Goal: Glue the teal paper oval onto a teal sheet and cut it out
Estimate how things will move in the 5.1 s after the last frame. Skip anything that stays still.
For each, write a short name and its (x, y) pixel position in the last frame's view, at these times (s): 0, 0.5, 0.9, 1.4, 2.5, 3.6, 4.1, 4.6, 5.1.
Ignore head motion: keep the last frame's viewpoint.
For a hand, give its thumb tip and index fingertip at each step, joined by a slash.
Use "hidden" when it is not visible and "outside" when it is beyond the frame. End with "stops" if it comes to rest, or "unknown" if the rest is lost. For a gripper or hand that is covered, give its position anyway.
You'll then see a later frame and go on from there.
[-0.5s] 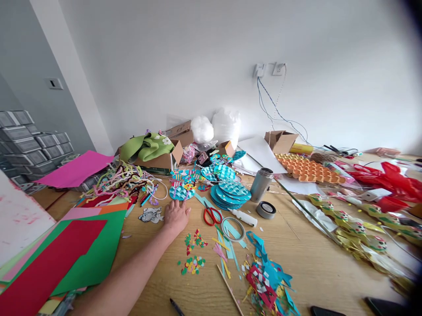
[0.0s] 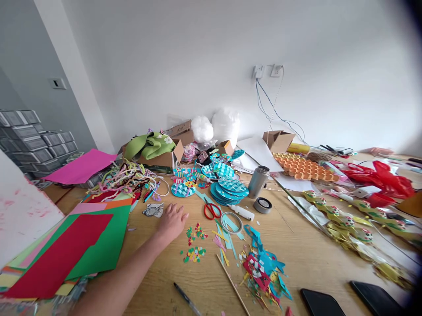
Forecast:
left hand: (186, 214)/(184, 208) (188, 224)/(192, 218) (217, 186)/(215, 183) (222, 181)/(219, 179) (218, 168)/(220, 172) unknown

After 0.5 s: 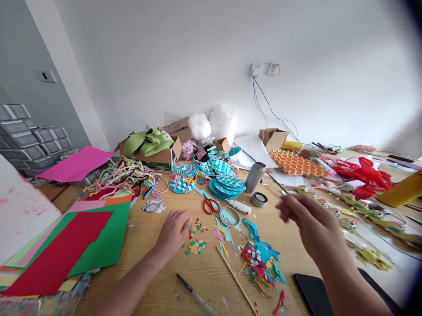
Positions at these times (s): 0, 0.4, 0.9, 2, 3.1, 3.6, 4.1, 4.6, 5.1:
teal disc with wavy light-blue paper strips: (229, 182) (229, 182) (229, 182) (230, 180) (229, 180) (229, 180) (230, 177) (232, 177) (211, 211)
teal disc with small white dots: hidden hidden hidden hidden hidden hidden hidden (249, 177) (242, 201)
left hand: (189, 219)/(192, 213) (216, 182)/(214, 179) (220, 177)/(217, 175) (217, 165)/(218, 168) unknown
right hand: (277, 191)/(271, 194) (245, 176)/(244, 179) (244, 177)/(242, 182) (240, 179)/(242, 190) (239, 188)/(242, 188) (242, 181)/(244, 183) (246, 180)/(245, 181) (253, 177)/(250, 176) (242, 214)/(246, 203)

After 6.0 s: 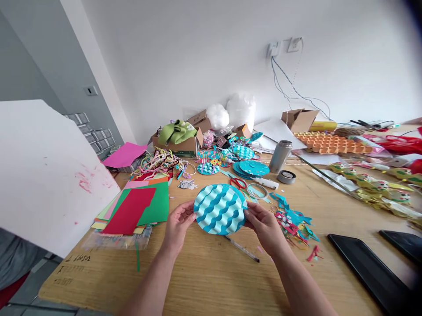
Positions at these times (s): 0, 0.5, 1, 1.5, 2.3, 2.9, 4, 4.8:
teal disc with wavy light-blue paper strips: (220, 209) (221, 210) (223, 208) (222, 209) (228, 225) (199, 196) (206, 204) (205, 245)
teal disc with small white dots: hidden hidden hidden hidden (232, 195) (249, 188) hidden (253, 170)
left hand: (197, 214)/(195, 203) (198, 215)/(198, 204) (201, 217)/(200, 208) (201, 217)/(198, 207) (202, 220)/(202, 212) (182, 206)/(179, 200) (185, 206)/(186, 200) (196, 218)/(198, 215)
right hand: (244, 210)/(241, 205) (243, 209)/(242, 204) (246, 208)/(244, 204) (246, 209)/(245, 205) (246, 209)/(241, 208) (263, 187)/(263, 188) unknown

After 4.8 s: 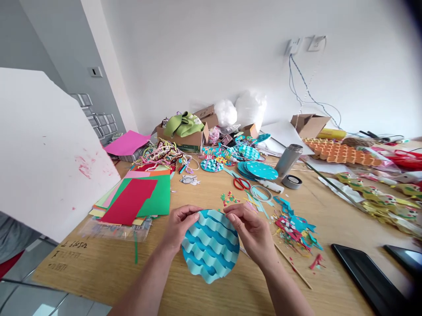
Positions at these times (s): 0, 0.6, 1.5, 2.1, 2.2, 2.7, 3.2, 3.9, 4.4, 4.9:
teal disc with wavy light-blue paper strips: (210, 245) (213, 255) (214, 264) (212, 251) (213, 253) (202, 239) (203, 243) (204, 248) (202, 244) (203, 241)
left hand: (201, 216)/(204, 213) (210, 225)/(214, 224) (209, 225)/(214, 223) (202, 215)/(205, 214) (203, 216)/(206, 215) (193, 208)/(195, 207) (197, 212)/(201, 211) (202, 216)/(206, 216) (195, 210)/(198, 210) (192, 208)/(195, 206)
right hand: (229, 216)/(226, 220) (220, 221)/(224, 231) (217, 226)/(220, 233) (226, 215)/(225, 221) (226, 214)/(225, 222) (248, 204)/(251, 215) (231, 210)/(232, 227) (217, 224)/(224, 234) (222, 221)/(229, 232) (226, 215)/(222, 213)

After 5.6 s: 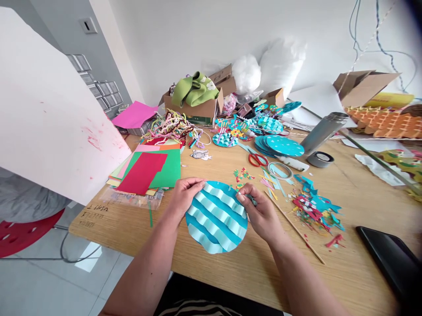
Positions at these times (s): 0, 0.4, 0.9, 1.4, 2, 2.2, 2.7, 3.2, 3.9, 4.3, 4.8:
teal disc with wavy light-blue paper strips: (216, 217) (216, 217) (213, 225) (214, 224) (217, 208) (219, 186) (218, 179) (224, 177) (227, 174) (226, 176) (226, 178)
left hand: (206, 184)/(209, 182) (206, 183)/(208, 181) (212, 189)/(216, 191) (212, 189)/(215, 192) (205, 180)/(205, 180) (201, 175)/(198, 172) (201, 175)/(199, 170) (202, 173)/(207, 176) (220, 189)/(219, 186) (210, 178)/(215, 182) (208, 176)/(213, 180)
right hand: (237, 195)/(238, 201) (256, 183)/(258, 193) (232, 199)/(235, 201) (233, 198)/(233, 203) (255, 183)/(256, 191) (255, 183)/(257, 187) (249, 184)/(245, 188) (243, 186)/(244, 196) (244, 184)/(243, 196) (241, 186)/(242, 201) (239, 188)/(241, 201)

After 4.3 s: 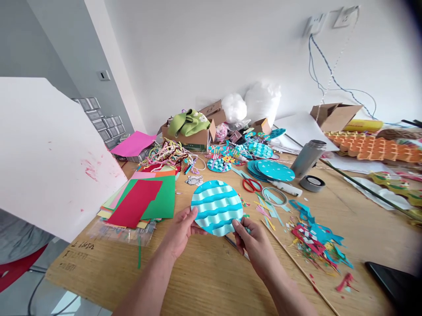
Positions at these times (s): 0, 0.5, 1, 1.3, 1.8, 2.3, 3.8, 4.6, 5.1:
teal disc with wavy light-blue paper strips: (217, 207) (218, 209) (219, 211) (218, 209) (218, 211) (218, 213) (222, 208) (229, 213) (227, 212)
left hand: (201, 210)/(206, 213) (199, 208)/(205, 211) (200, 210)/(207, 211) (199, 208)/(205, 211) (199, 208)/(205, 212) (199, 209)/(206, 215) (204, 212)/(208, 222) (211, 222)/(219, 232) (209, 222)/(218, 232)
right hand: (232, 218)/(236, 234) (231, 219)/(235, 234) (234, 225)/(235, 234) (232, 221)/(235, 233) (229, 226)/(232, 236) (234, 229)/(235, 240) (224, 223)/(228, 240) (230, 231)/(230, 241) (225, 241)/(236, 244)

